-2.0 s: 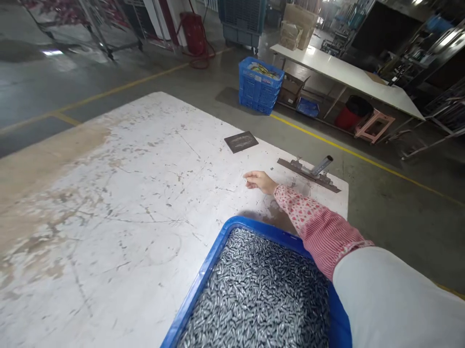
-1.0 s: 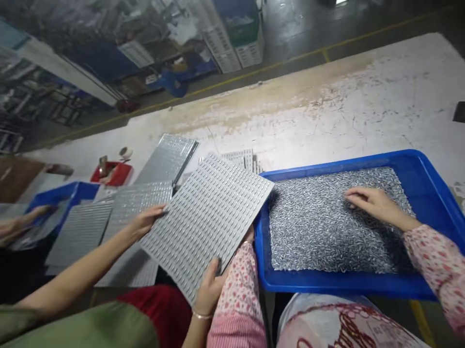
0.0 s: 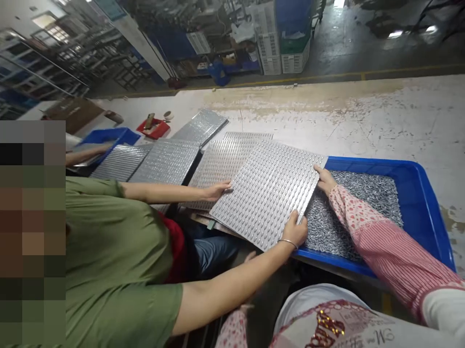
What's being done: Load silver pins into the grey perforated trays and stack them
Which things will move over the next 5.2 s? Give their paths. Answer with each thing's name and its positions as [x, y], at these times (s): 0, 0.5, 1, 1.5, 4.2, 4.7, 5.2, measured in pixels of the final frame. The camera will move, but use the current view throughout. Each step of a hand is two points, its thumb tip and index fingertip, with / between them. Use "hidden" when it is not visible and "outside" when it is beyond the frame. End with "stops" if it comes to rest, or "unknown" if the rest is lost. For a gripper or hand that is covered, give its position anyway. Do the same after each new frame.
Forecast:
grey perforated tray with cardboard back: [270, 193] [282, 192] [270, 196] [249, 180] [244, 177] [294, 147] [359, 185]
left hand: [294, 210]/[298, 216] [324, 209]/[332, 220] [218, 205]/[219, 204] [211, 182]/[211, 182] [211, 185]/[211, 184] [270, 155]/[267, 152] [323, 180]/[317, 170]
right hand: [312, 165]/[311, 163] [319, 164]/[319, 162] [312, 167]/[314, 165] [302, 170]/[300, 171] [290, 148]/[294, 152] [383, 154]/[386, 157] outside/[455, 185]

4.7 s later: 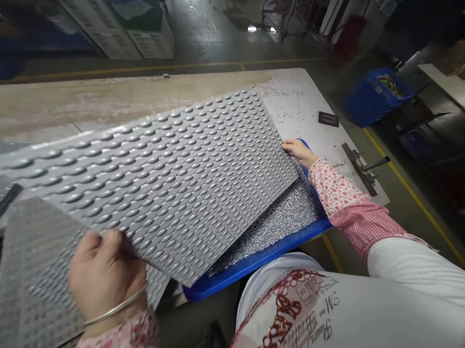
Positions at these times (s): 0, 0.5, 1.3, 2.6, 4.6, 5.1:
grey perforated tray with cardboard back: [178, 184] [241, 199] [261, 197] [267, 206] [274, 182] [269, 158]
left hand: [136, 217]/[128, 215] [234, 210]/[223, 198] [230, 214]/[225, 212] [224, 202]/[214, 197] [232, 210]/[227, 210] [198, 227]/[187, 222]
right hand: [278, 147]/[281, 148] [330, 156]/[322, 153] [300, 178]/[305, 165] unknown

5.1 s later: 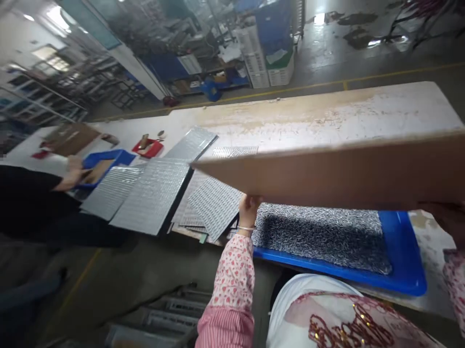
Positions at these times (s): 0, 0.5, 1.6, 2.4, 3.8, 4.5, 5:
grey perforated tray with cardboard back: [334, 174] [260, 200] hidden [164, 191] stops
grey perforated tray with cardboard back: [217, 203] [217, 203] [209, 193] [211, 196] [308, 216] [310, 210] [307, 216]
left hand: [261, 198]/[256, 193] [163, 225]/[181, 214] unknown

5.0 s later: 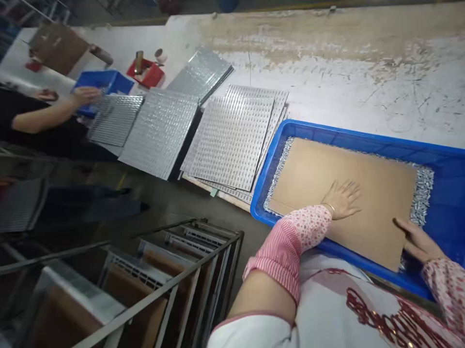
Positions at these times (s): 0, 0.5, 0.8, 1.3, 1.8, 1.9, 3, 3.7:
grey perforated tray with cardboard back: [341, 198] [337, 193] [349, 185] [375, 197] [362, 202] [357, 195] [370, 204] [362, 205]
left hand: [372, 207]/[375, 189] [366, 213]/[371, 195] [424, 204]/[435, 177] [342, 174]/[329, 156] [303, 186]/[294, 178] [299, 186]/[292, 179] [274, 172]/[287, 177] [300, 199]/[298, 198]

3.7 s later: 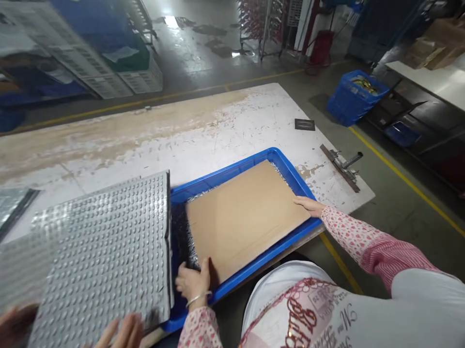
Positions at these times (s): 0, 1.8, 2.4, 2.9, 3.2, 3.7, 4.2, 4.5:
grey perforated tray with cardboard back: [247, 217] [265, 194] [260, 198] [256, 202] [254, 200] [256, 201] [253, 202] [249, 193]
left hand: [185, 269]/[191, 266] [217, 241]/[215, 238] unknown
right hand: [291, 201]/[286, 200] [305, 181]/[303, 179] unknown

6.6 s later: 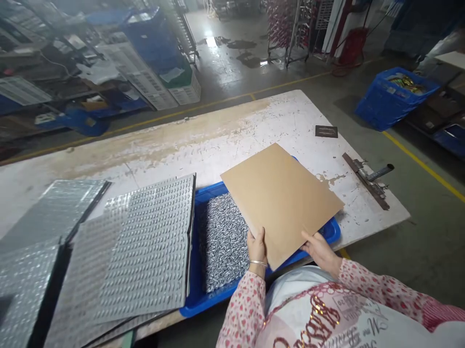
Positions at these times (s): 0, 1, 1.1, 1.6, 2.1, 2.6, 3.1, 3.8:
grey perforated tray with cardboard back: [282, 200] [274, 230] [277, 231] [275, 213] [260, 222] [264, 213] stops
left hand: [265, 227]/[258, 223] [236, 251]/[227, 238] [236, 251]/[228, 238] [219, 251]/[213, 242] [228, 246]/[222, 241] [223, 223]/[217, 218] [224, 213]/[220, 210] [219, 217]/[218, 216]
right hand: [302, 233]/[301, 229] [297, 200]/[299, 188] [298, 201]/[299, 189] [300, 199]/[308, 186] [298, 235]/[300, 233] [308, 183]/[307, 171] [310, 185]/[309, 175] [308, 189]/[306, 181]

